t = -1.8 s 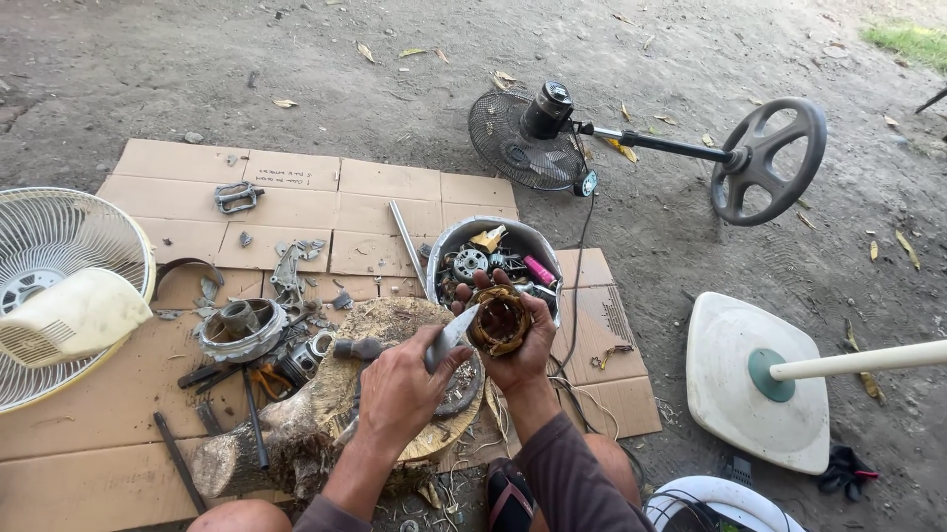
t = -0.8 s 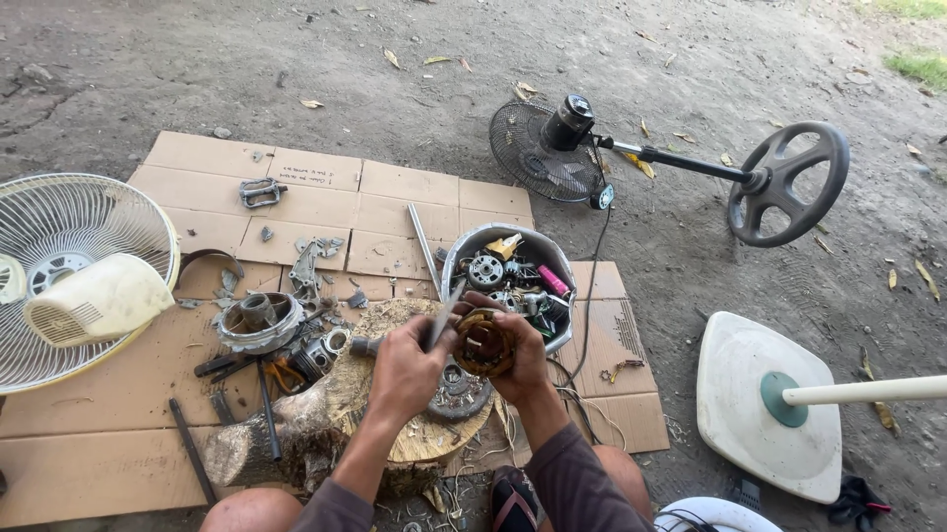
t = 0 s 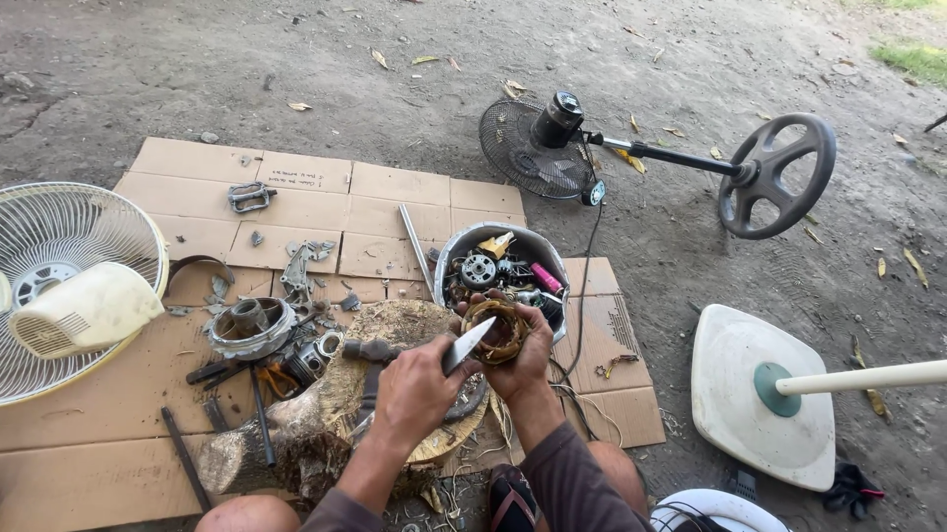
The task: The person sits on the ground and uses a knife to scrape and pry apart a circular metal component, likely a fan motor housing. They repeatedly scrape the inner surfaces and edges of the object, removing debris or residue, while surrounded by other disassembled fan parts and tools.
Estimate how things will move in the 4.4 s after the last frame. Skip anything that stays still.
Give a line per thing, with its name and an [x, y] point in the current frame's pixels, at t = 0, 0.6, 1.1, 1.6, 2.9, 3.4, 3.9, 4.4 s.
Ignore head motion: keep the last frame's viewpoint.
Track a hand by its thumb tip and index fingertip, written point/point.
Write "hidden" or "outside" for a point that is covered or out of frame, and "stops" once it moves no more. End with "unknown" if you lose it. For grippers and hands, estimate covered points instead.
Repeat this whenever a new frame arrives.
large steel knife: [453, 355] [469, 355] [467, 345] [492, 370] stops
round motor stator with copper windings: [494, 331] [486, 332] [508, 324] [519, 317] [515, 317] [515, 314] [524, 316] [517, 329]
left hand: [467, 363]/[449, 362] [469, 358]/[466, 345] [474, 357]/[459, 325] [494, 385]/[501, 348] [500, 387]/[503, 352] [494, 379]/[496, 341] [498, 375]/[503, 343] [500, 383]/[498, 352]
right hand: [516, 308]/[494, 289] [510, 310]/[488, 293] [539, 301]/[512, 293] [533, 306]/[537, 295] [533, 307]/[537, 296] [520, 305]/[524, 296] [545, 299]/[540, 288] [542, 324]/[533, 311]

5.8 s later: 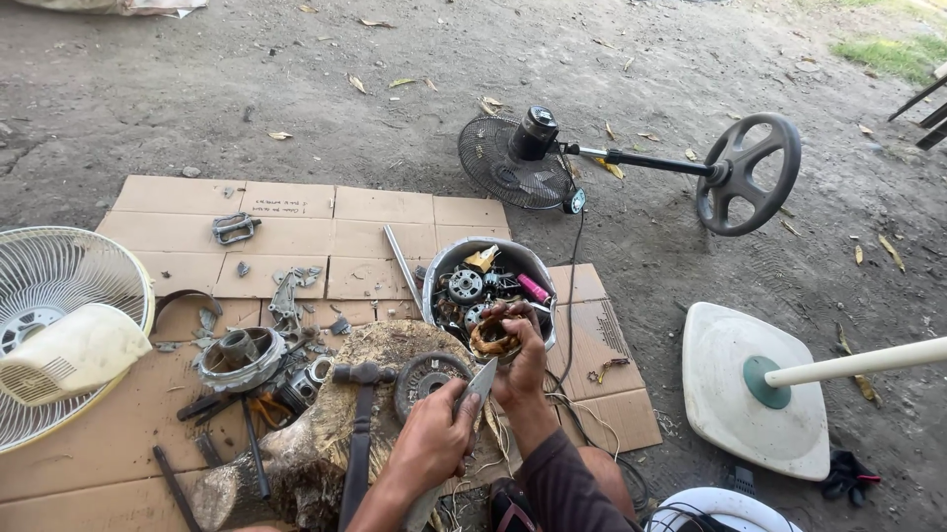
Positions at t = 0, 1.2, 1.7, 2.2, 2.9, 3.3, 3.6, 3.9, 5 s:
large steel knife: [472, 400] [478, 401] [478, 397] [479, 397] [484, 400] [485, 393] [488, 391] [475, 394] [485, 386]
left hand: [478, 400]/[482, 407] [483, 394]/[494, 394] [489, 395]/[492, 386] [490, 394]/[495, 375] [492, 391]/[504, 397] [494, 388]/[502, 395] [497, 389]/[504, 398] [482, 385]/[491, 398] [493, 393]/[496, 393]
right hand: [504, 326]/[517, 310] [523, 327]/[526, 314] [518, 335]/[521, 319] [522, 327]/[520, 309] [504, 333]/[513, 310] stops

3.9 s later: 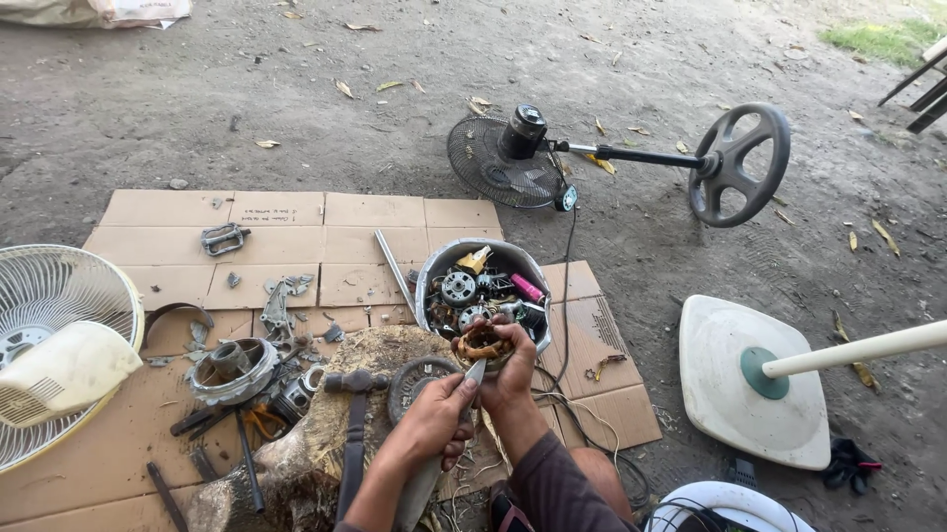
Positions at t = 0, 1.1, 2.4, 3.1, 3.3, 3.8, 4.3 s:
left hand: [471, 386]/[481, 398] [482, 393]/[486, 393] [476, 385]/[478, 410] [469, 383]/[478, 402] [463, 382]/[470, 391] [472, 387]/[465, 370] [474, 383]/[483, 387]
right hand: [499, 331]/[502, 318] [496, 331]/[506, 313] [484, 317]/[489, 301] [489, 316]/[481, 301] [479, 321]/[479, 302] [509, 314]/[496, 301] [496, 316]/[498, 294]

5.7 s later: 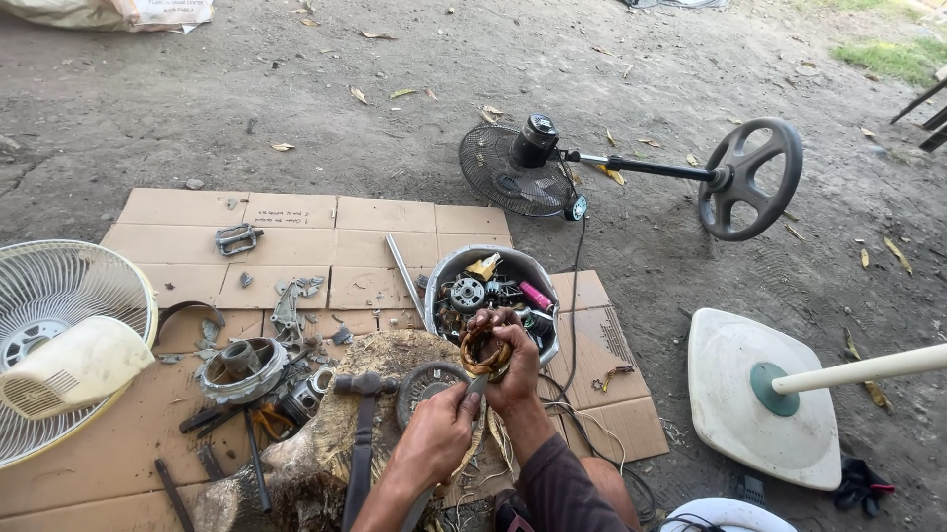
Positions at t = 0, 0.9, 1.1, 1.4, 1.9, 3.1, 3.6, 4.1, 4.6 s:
large steel knife: [469, 403] [477, 395] [473, 394] [475, 400] [489, 397] [480, 396] [474, 401] [476, 392] [466, 395]
round motor stator with copper windings: [485, 350] [499, 351] [497, 350] [498, 355] [511, 350] [492, 352] [496, 351] [496, 348] [487, 350]
left hand: [473, 398]/[479, 418] [482, 388]/[487, 411] [480, 388]/[481, 385] [481, 399]/[480, 393] [496, 396]/[504, 406] [485, 397]/[483, 381] [487, 410]/[494, 388] [483, 402]/[477, 380] [474, 407]/[466, 378]
right hand: [495, 334]/[500, 320] [523, 331]/[516, 324] [521, 331]/[513, 322] [520, 336]/[512, 328] [535, 333]/[528, 322] [516, 334]/[508, 322] [512, 333]/[502, 321] [513, 331]/[506, 318] [505, 331]/[484, 313]

